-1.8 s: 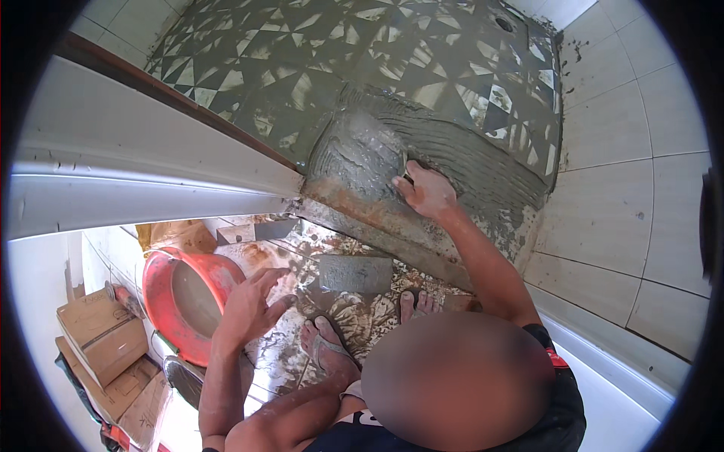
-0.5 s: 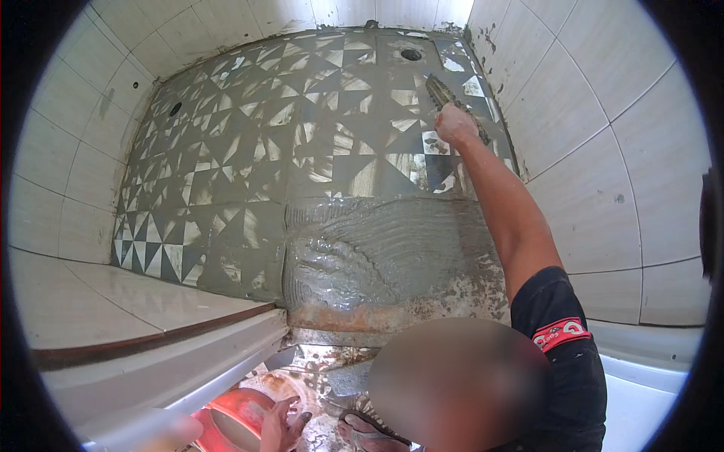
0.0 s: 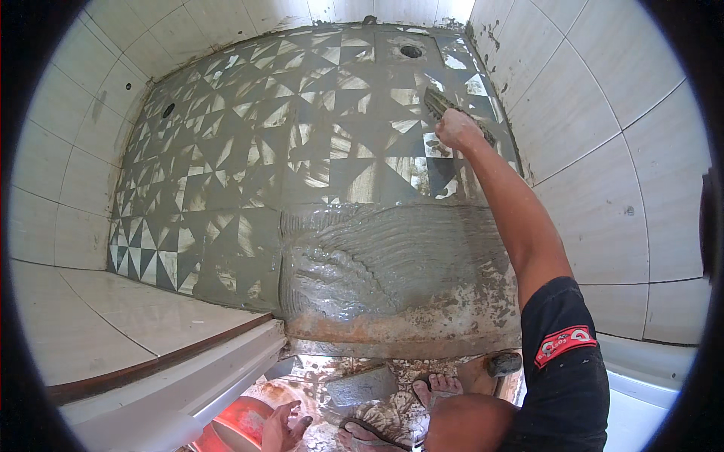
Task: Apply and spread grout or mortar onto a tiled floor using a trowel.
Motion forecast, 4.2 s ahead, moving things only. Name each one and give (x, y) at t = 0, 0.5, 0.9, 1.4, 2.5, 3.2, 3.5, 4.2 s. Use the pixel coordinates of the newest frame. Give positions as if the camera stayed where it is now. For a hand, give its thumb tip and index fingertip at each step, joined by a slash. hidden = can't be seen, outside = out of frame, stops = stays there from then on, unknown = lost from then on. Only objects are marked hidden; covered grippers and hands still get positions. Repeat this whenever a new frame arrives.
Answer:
notched metal trowel with dark handle: (450, 113) (451, 160) (443, 148) (444, 83) (427, 70) (486, 77) (484, 79) (488, 83)
left hand: (310, 419)/(296, 400) (306, 409)/(292, 387) (321, 372)/(309, 343) (337, 397)/(328, 376) (341, 380)/(334, 360) (338, 377)/(332, 357) (340, 370)/(328, 352) (344, 375)/(333, 355)
right hand: (438, 125)/(447, 129) (448, 171)/(458, 173) (439, 168)/(449, 161) (432, 97)/(439, 94) (424, 85)/(425, 84) (478, 89)/(480, 89) (476, 94)/(478, 93) (477, 95)/(482, 93)

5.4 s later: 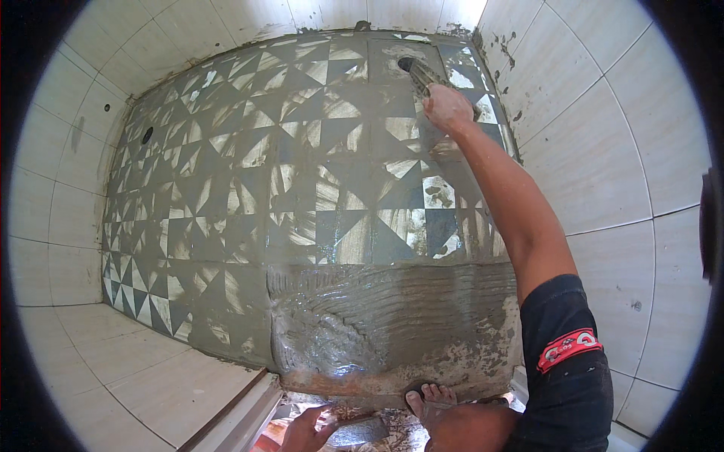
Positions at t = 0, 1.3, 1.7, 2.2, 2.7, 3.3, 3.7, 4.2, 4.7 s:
notched metal trowel with dark handle: (436, 87) (452, 133) (440, 250) (494, 287) (458, 295) (434, 296) (531, 300) (504, 301) (498, 298)
left hand: (337, 424)/(328, 404) (328, 426)/(317, 409) (328, 445)/(318, 424) outside/(319, 444) outside/(313, 448) stops
right hand: (425, 105)/(431, 101) (448, 166)/(461, 143) (444, 288)/(456, 262) (480, 315)/(493, 301) (456, 324)/(465, 310) (441, 329)/(448, 310) (512, 319)/(526, 312) (490, 326)/(501, 318) (480, 324)/(491, 315)

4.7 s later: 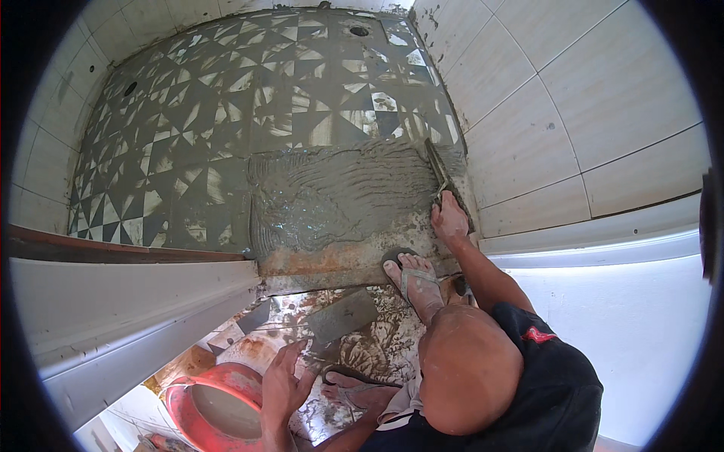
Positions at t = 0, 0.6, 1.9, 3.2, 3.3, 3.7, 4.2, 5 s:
notched metal trowel with dark handle: (445, 182) (411, 180) (345, 180) (310, 157) (303, 162) (322, 196) (310, 180) (261, 161)
left hand: (315, 370)/(302, 344) (316, 375)/(303, 349) (323, 378)/(303, 358) (330, 371)/(309, 354) (330, 372)/(309, 354) (325, 379)/(307, 357) (330, 374)/(309, 354) (330, 372)/(310, 351)
right hand: (435, 207)/(443, 199) (408, 209)/(414, 196) (361, 205)/(359, 191) (331, 177)/(328, 168) (326, 183)/(322, 174) (347, 212)/(338, 200) (335, 199)/(327, 187) (274, 169)/(275, 152)

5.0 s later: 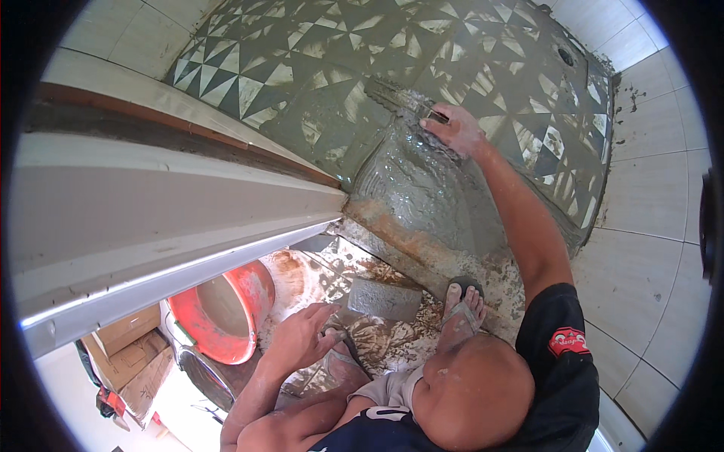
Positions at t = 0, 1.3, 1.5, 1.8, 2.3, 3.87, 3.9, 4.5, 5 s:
notched metal trowel with dark handle: (414, 110) (381, 147) (359, 150) (404, 172) (437, 195) (443, 178) (443, 177) (445, 143) (449, 147)
left hand: (336, 337)/(335, 308) (336, 337)/(331, 310) (338, 335)/(333, 307) (330, 339)/(325, 314) (328, 335)/(326, 310) (330, 343)/(326, 318) stops
right hand: (422, 126)/(432, 111) (396, 160)/(398, 143) (377, 155)/(380, 143) (434, 189)/(438, 176) (440, 220)/(452, 212) (438, 199)/(451, 194) (438, 197)/(451, 193) (442, 169)/(454, 166) (444, 169)/(456, 164)

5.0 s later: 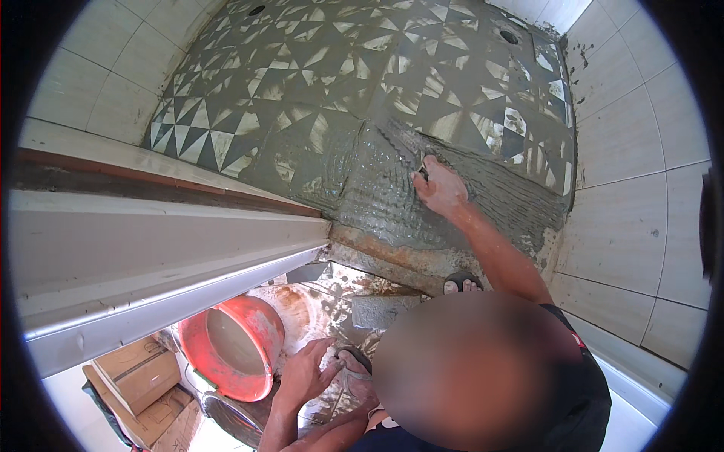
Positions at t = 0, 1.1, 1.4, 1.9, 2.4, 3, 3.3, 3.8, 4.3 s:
notched metal trowel with dark handle: (416, 155) (405, 189) (398, 208) (419, 185) (374, 173) (374, 174) (380, 176) (397, 181) (412, 186)
right hand: (416, 176)/(427, 169) (405, 218)/(418, 208) (404, 237)/(415, 226) (404, 205)/(413, 203) (344, 183)/(353, 182) (348, 184)/(358, 182) (356, 188)/(364, 183) (372, 193)/(380, 189) (387, 196)/(394, 195)

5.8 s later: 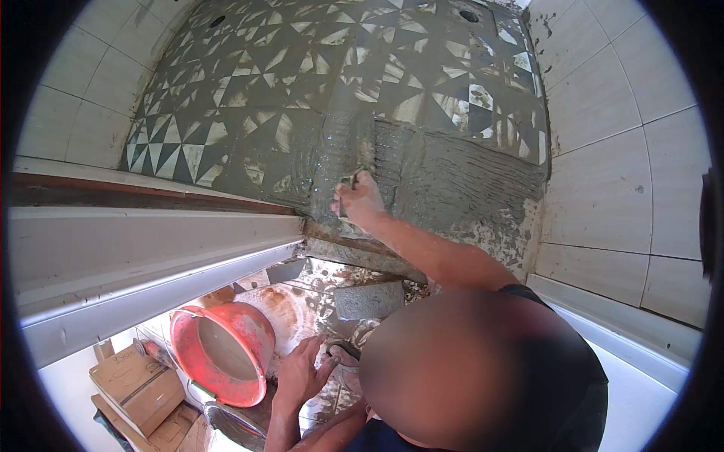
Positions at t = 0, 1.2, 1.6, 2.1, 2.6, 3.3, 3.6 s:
notched metal trowel with dark handle: (361, 169) (408, 179) (417, 183) (454, 168) (408, 205) (372, 217) (376, 211)
right hand: (336, 185)/(344, 182) (382, 191)/(390, 189) (393, 194)/(401, 194) (449, 197)/(463, 193) (414, 230)/(426, 221) (382, 241)/(391, 230) (388, 237)/(397, 226)

